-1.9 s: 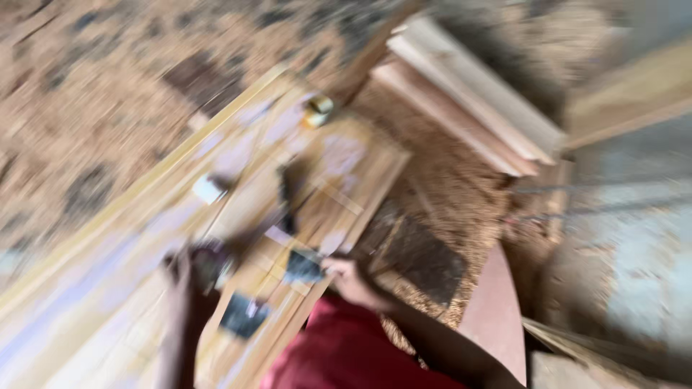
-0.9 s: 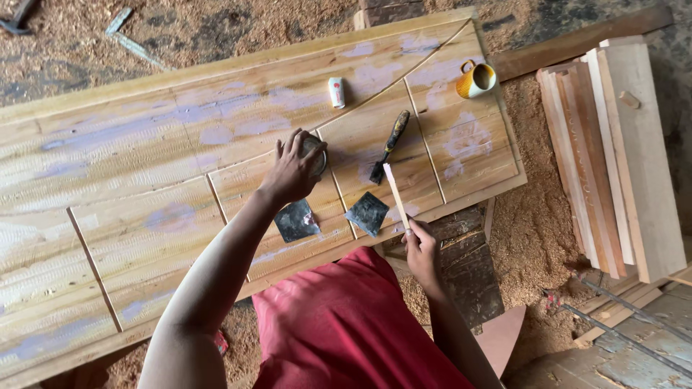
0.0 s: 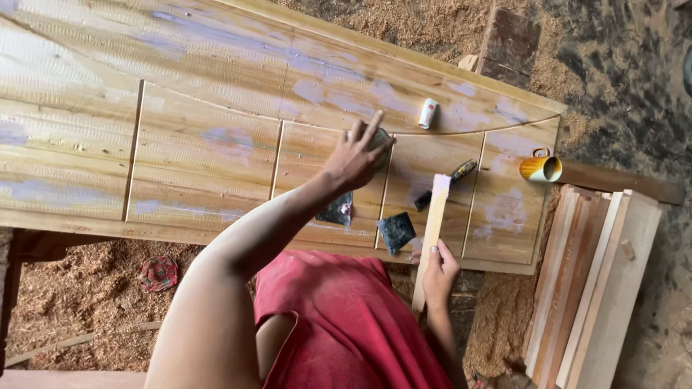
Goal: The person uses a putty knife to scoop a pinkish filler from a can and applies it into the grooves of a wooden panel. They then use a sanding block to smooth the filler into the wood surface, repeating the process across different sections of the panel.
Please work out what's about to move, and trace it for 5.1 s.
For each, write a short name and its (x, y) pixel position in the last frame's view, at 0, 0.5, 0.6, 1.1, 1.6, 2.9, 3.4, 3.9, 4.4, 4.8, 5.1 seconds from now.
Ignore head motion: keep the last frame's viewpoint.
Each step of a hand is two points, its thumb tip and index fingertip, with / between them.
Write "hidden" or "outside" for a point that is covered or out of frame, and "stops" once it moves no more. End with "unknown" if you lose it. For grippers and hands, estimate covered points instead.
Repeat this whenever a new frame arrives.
metal filler can: (379, 151) (209, 147) stops
round metal can lid: (375, 142) (195, 141) stops
flat wooden stick: (431, 240) (297, 163) (247, 151) (202, 144) stops
dark square metal scraper: (397, 231) (397, 231) (397, 231) (397, 231) (401, 228) (521, 228) (639, 276) (635, 285) (622, 284) (614, 279) (604, 269)
white hardener tube: (428, 113) (428, 113) (428, 113) (428, 113) (428, 113) (485, 183) (529, 249) (535, 256) (547, 262) (538, 263) (532, 252)
left hand: (378, 165)/(394, 137) (225, 150)/(168, 106) (216, 165)/(134, 130) (272, 230)/(268, 229) (337, 184)/(337, 175) (476, 193)/(482, 187) (520, 246)/(525, 241) (518, 252)/(537, 248) (521, 261)/(547, 251) (516, 264)/(540, 254) (510, 254)/(535, 244)
right hand: (433, 246)/(424, 237) (304, 171)/(298, 151) (258, 162)/(252, 141) (310, 173)/(313, 155) (398, 238)/(416, 228) (514, 235)/(514, 230) (617, 295)/(628, 283) (611, 300)/(618, 288) (607, 300)/(609, 289) (593, 292)/(593, 287) (581, 281)/(583, 276)

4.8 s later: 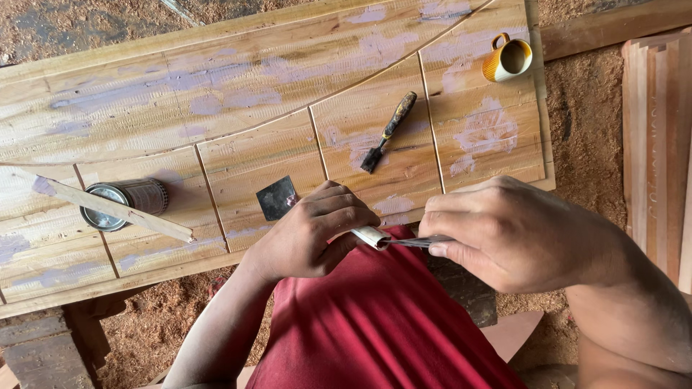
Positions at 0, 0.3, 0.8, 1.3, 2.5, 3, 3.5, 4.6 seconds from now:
dark square metal scraper: (419, 242) (425, 226) (443, 204) (435, 206) (364, 205) (397, 197) (394, 130) (314, 199)
dark square metal scraper with pink filler: (278, 199) (278, 199) (278, 199) (278, 199) (278, 199) (282, 206) (286, 227) (308, 205)
white hardener tube: (370, 236) (368, 223) (366, 197) (333, 125) (102, 222) stops
chisel with black and yellow handle: (389, 131) (389, 131) (389, 131) (389, 131) (389, 131) (389, 131) (386, 135) (274, 104)
left hand: (360, 240)/(375, 223) (359, 229)/(374, 211) (354, 206)/(367, 189) (328, 131)/(329, 121) (272, 215)/(267, 194) (285, 211)/(266, 192) (278, 232)/(271, 223) (289, 200)/(297, 193)
right hand: (436, 253)/(431, 248) (434, 239)/(435, 232) (453, 208)/(446, 201) (445, 199)/(443, 196) (381, 189)/(370, 183) (409, 190)/(403, 183) (405, 122)/(402, 117) (351, 196)/(339, 193)

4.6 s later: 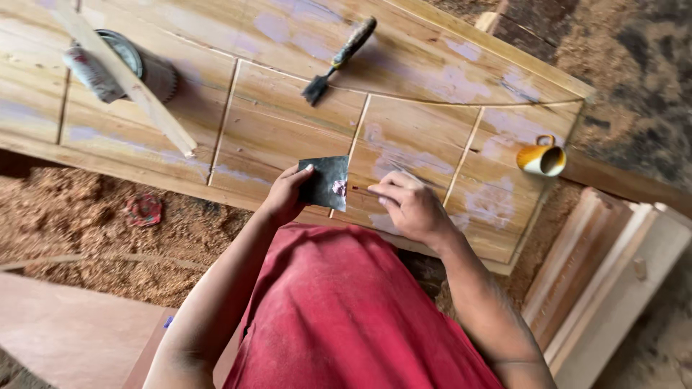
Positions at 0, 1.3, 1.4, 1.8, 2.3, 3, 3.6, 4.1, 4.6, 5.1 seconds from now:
dark square metal scraper: (369, 189) (329, 226) (314, 229) (316, 244) (311, 236) (305, 237) (290, 256) (300, 233) (281, 247) (276, 259)
dark square metal scraper with pink filler: (324, 182) (317, 201) (316, 203) (306, 213) (300, 213) stops
left hand: (309, 166)/(319, 165) (309, 184)/(315, 189) (309, 188)/(315, 192) (298, 197)/(310, 197) (293, 197)/(306, 196) (291, 199)/(305, 197) (286, 194)/(300, 188) (287, 198)/(300, 195) (290, 200)/(300, 200) (287, 201)/(299, 201)
right hand: (384, 200)/(375, 191) (343, 242)/(328, 235) (333, 236)/(320, 232) (322, 257)/(310, 246) (322, 260)/(308, 249) (319, 256)/(304, 244) (312, 259)/(289, 260) (313, 247)/(299, 239) (301, 251)/(284, 245) (302, 266)/(282, 252)

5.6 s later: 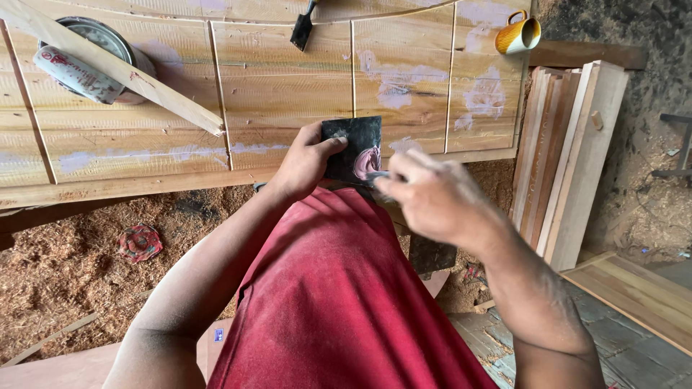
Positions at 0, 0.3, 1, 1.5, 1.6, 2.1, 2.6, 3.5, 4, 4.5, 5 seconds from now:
dark square metal scraper: (379, 177) (391, 165) (408, 160) (435, 196) (455, 197) (454, 193) (436, 91) (433, 102) (415, 112) (440, 126) (416, 113)
dark square metal scraper with pink filler: (351, 149) (354, 154) (356, 150) (377, 155) (378, 145) (417, 159) (379, 140) (367, 137) (373, 145) (376, 155) (369, 162)
left hand: (343, 139)/(352, 137) (346, 142)/(352, 141) (344, 138)/(350, 135) (362, 140)/(369, 141) (366, 138)/(372, 138) (414, 151)/(417, 148) (371, 139)/(369, 133) (360, 132)/(360, 130) (366, 140)/(366, 140) (370, 149)/(371, 150) (363, 155)/(363, 153)
right hand: (406, 175)/(379, 181) (404, 177)/(385, 177) (418, 169)/(405, 165) (449, 211)/(424, 196) (466, 203)/(448, 196) (467, 191)/(451, 191) (444, 100)/(437, 91) (438, 103)/(433, 96) (427, 112)/(416, 115) (444, 136)/(440, 119) (424, 126)/(416, 116)

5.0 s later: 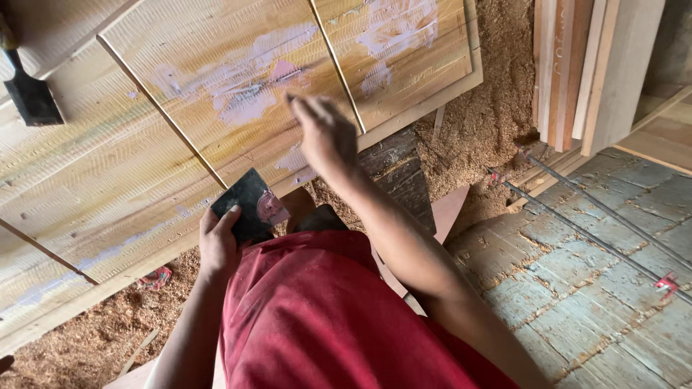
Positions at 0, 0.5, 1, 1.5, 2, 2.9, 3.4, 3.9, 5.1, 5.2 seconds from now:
dark square metal scraper: (294, 105) (363, 37) (352, 46) (374, 8) (352, 39) (276, 246) (272, 174) (307, 159) (239, 190) (241, 216)
dark square metal scraper with pink filler: (250, 207) (257, 205) (268, 202) (281, 193) (278, 196) (233, 216) (198, 240) (237, 228) (236, 251) (235, 257)
left hand: (236, 206)/(239, 198) (241, 207)/(243, 199) (254, 207)/(254, 197) (267, 195)/(268, 186) (268, 200)/(269, 188) (219, 220)/(214, 203) (188, 248)/(184, 231) (226, 234)/(225, 218) (228, 257)/(224, 241) (223, 261)/(220, 245)
right hand: (312, 119)/(296, 108) (373, 36)/(359, 34) (371, 34)/(358, 31) (385, 19)/(372, 5) (359, 31)/(349, 29) (289, 226)/(272, 237) (282, 174)/(267, 176) (325, 156)/(305, 156) (260, 192)/(238, 189) (252, 204)/(230, 202)

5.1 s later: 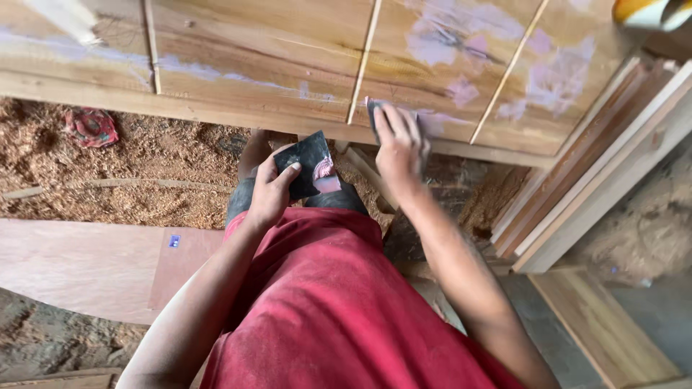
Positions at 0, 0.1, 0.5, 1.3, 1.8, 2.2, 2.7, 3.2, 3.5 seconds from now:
dark square metal scraper: (377, 117) (357, 139) (310, 138) (243, 91) (178, 71) (211, 112) (332, 116) (373, 81) (324, 75)
dark square metal scraper with pink filler: (307, 166) (302, 171) (258, 170) (223, 169) (194, 166) (198, 151) (281, 104) (285, 58) (290, 55)
left hand: (299, 166)/(301, 149) (292, 167)/(295, 150) (247, 172)/(251, 153) (210, 172)/(212, 151) (180, 171)/(180, 152) (185, 156)/(184, 135) (266, 104)/(270, 83) (270, 58)/(274, 32) (276, 46)/(279, 17)
right hand: (394, 132)/(377, 115) (378, 137)/(360, 120) (329, 151)/(319, 121) (256, 114)/(236, 87) (200, 97)/(176, 67) (240, 115)/(210, 103) (344, 120)/(319, 101) (399, 90)/(358, 65) (357, 88)/(299, 59)

